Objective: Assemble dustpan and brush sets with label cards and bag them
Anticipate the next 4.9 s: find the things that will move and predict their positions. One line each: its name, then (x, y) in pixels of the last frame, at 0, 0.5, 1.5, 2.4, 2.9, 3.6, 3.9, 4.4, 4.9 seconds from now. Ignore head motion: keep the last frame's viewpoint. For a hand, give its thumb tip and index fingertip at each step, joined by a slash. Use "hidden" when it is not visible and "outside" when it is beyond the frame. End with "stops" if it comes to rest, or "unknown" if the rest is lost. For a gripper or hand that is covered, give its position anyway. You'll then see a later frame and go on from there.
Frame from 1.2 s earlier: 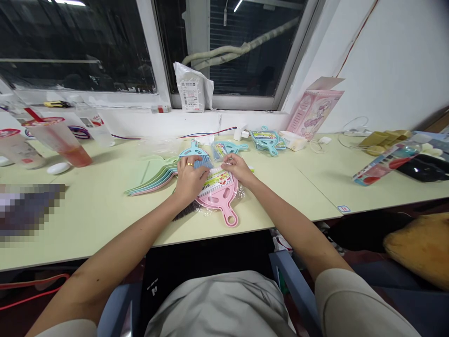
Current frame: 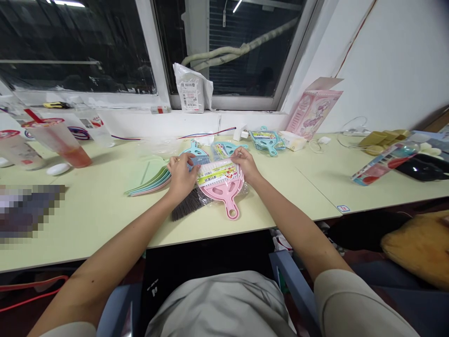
bagged pink dustpan and brush set: (222, 183) (223, 183) (216, 183) (220, 178) (220, 175) (219, 176) (219, 176) stops
left hand: (197, 166)/(194, 157) (202, 170)/(205, 168) (190, 169)/(197, 170) (198, 165)/(191, 161) (198, 164)/(192, 164) (198, 164)/(195, 168) (198, 165)/(193, 168) (202, 163)/(188, 171) (199, 163)/(188, 168)
right hand: (231, 160)/(238, 157) (237, 162)/(238, 160) (224, 164)/(236, 165) (234, 161)/(239, 157) (236, 158)/(243, 156) (238, 154)/(242, 160) (233, 158)/(238, 161) (232, 153)/(238, 157) (233, 152)/(238, 157)

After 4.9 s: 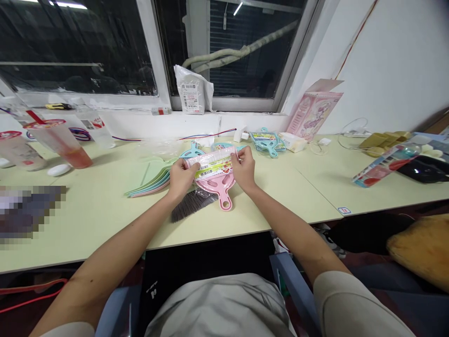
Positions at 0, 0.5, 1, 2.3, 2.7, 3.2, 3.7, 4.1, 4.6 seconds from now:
bagged pink dustpan and brush set: (216, 176) (217, 176) (214, 163) (225, 149) (224, 147) (223, 143) stops
green dustpan: (151, 175) (151, 175) (151, 175) (111, 184) (111, 185) (106, 186) (180, 180) (233, 171) (227, 165)
left hand: (199, 164)/(188, 170) (198, 166)/(190, 169) (193, 161)/(185, 165) (145, 174)/(139, 168) (149, 174)/(139, 171) (140, 176)/(139, 175) (179, 139)/(183, 139) (214, 155)/(210, 162) (189, 186)/(192, 185)
right hand: (234, 153)/(238, 158) (233, 154)/(239, 158) (236, 147)/(242, 147) (243, 149)/(239, 145) unknown

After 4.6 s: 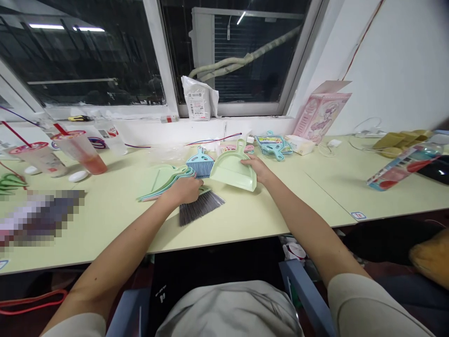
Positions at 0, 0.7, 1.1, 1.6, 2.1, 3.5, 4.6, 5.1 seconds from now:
green dustpan: (234, 169) (239, 167) (234, 180) (217, 198) (220, 192) (217, 205) (221, 203) (219, 200)
green brush with gray bristles: (198, 200) (207, 209) (215, 201) (217, 193) (220, 188) (219, 201) (220, 199) (218, 196)
yellow and white label card: (246, 174) (246, 174) (246, 174) (246, 174) (246, 174) (243, 174) hidden (234, 180)
left hand: (196, 190)/(199, 189) (218, 196)/(214, 200) (213, 186)/(222, 186) (220, 177)/(222, 170) (218, 176)/(218, 176) (221, 190)/(216, 192) (212, 191)/(204, 196) (212, 187)/(205, 192)
right hand: (240, 163)/(238, 156) (246, 154)/(244, 151) (233, 158)/(229, 164) (218, 188)/(212, 176) (220, 175)/(217, 170) (242, 155)/(242, 162) unknown

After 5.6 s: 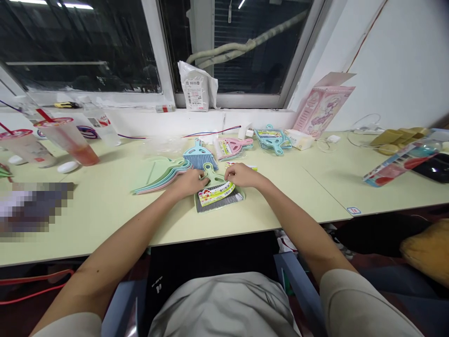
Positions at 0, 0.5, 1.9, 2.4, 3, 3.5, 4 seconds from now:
clear plastic bag: hidden hidden (161, 146) (165, 144) (170, 139) (210, 152) (210, 152)
left hand: (208, 179)/(201, 185) (208, 179)/(201, 185) (195, 162)/(192, 167) (160, 150)/(162, 147) (166, 144)/(173, 141) (211, 173)/(221, 170) (213, 175)/(217, 170)
right hand: (232, 179)/(226, 183) (233, 183)/(228, 186) (236, 160)/(238, 165) (233, 162)/(235, 166) (232, 161)/(234, 166) (227, 153)/(222, 158) (227, 157)/(226, 154)

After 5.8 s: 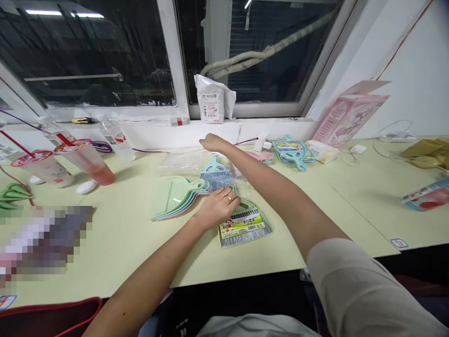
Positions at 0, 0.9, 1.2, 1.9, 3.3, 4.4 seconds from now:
green brush with gray bristles: (240, 214) (240, 214) (240, 214) (244, 215) (248, 219) (248, 219)
yellow and white label card: (241, 225) (241, 225) (241, 225) (241, 225) (238, 234) (238, 235)
clear plastic bag: (226, 180) (244, 178) (261, 171) (266, 166) (254, 179) (249, 185)
left hand: (234, 200)/(234, 203) (245, 204)/(255, 204) (241, 203)/(239, 204) (232, 199)/(230, 208) (240, 199)/(235, 210) (241, 197)/(234, 207)
right hand: (200, 137)/(203, 140) (256, 181)/(255, 178) (277, 170)/(277, 166) (284, 168)/(290, 165) (265, 176)/(265, 173) (249, 191)/(249, 185)

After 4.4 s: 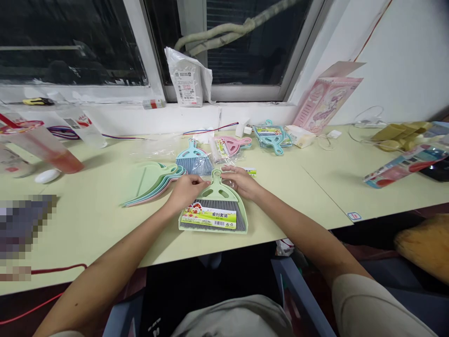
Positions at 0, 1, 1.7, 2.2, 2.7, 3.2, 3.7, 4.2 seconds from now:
green dustpan: (215, 206) (227, 193) (218, 183) (216, 179) (220, 180) (220, 174) (220, 176) (218, 171)
green brush with gray bristles: (215, 201) (227, 189) (219, 179) (217, 176) (220, 176) (220, 171) (220, 173) (219, 169)
yellow and white label card: (208, 217) (225, 199) (219, 186) (217, 181) (218, 181) (220, 176) (219, 178) (219, 173)
clear plastic bag: (219, 168) (234, 163) (229, 158) (228, 158) (229, 155) stops
left hand: (211, 181)/(205, 191) (222, 194)/(218, 182) (212, 184)/(209, 176) (207, 179)/(198, 165) (206, 178)/(209, 178) (206, 177)/(200, 167) (202, 174)/(205, 171) (194, 171)/(199, 168)
right hand: (220, 175)/(222, 169) (234, 164)/(237, 161) (232, 165)/(230, 159) (235, 170)/(229, 159) (235, 167)/(229, 158) stops

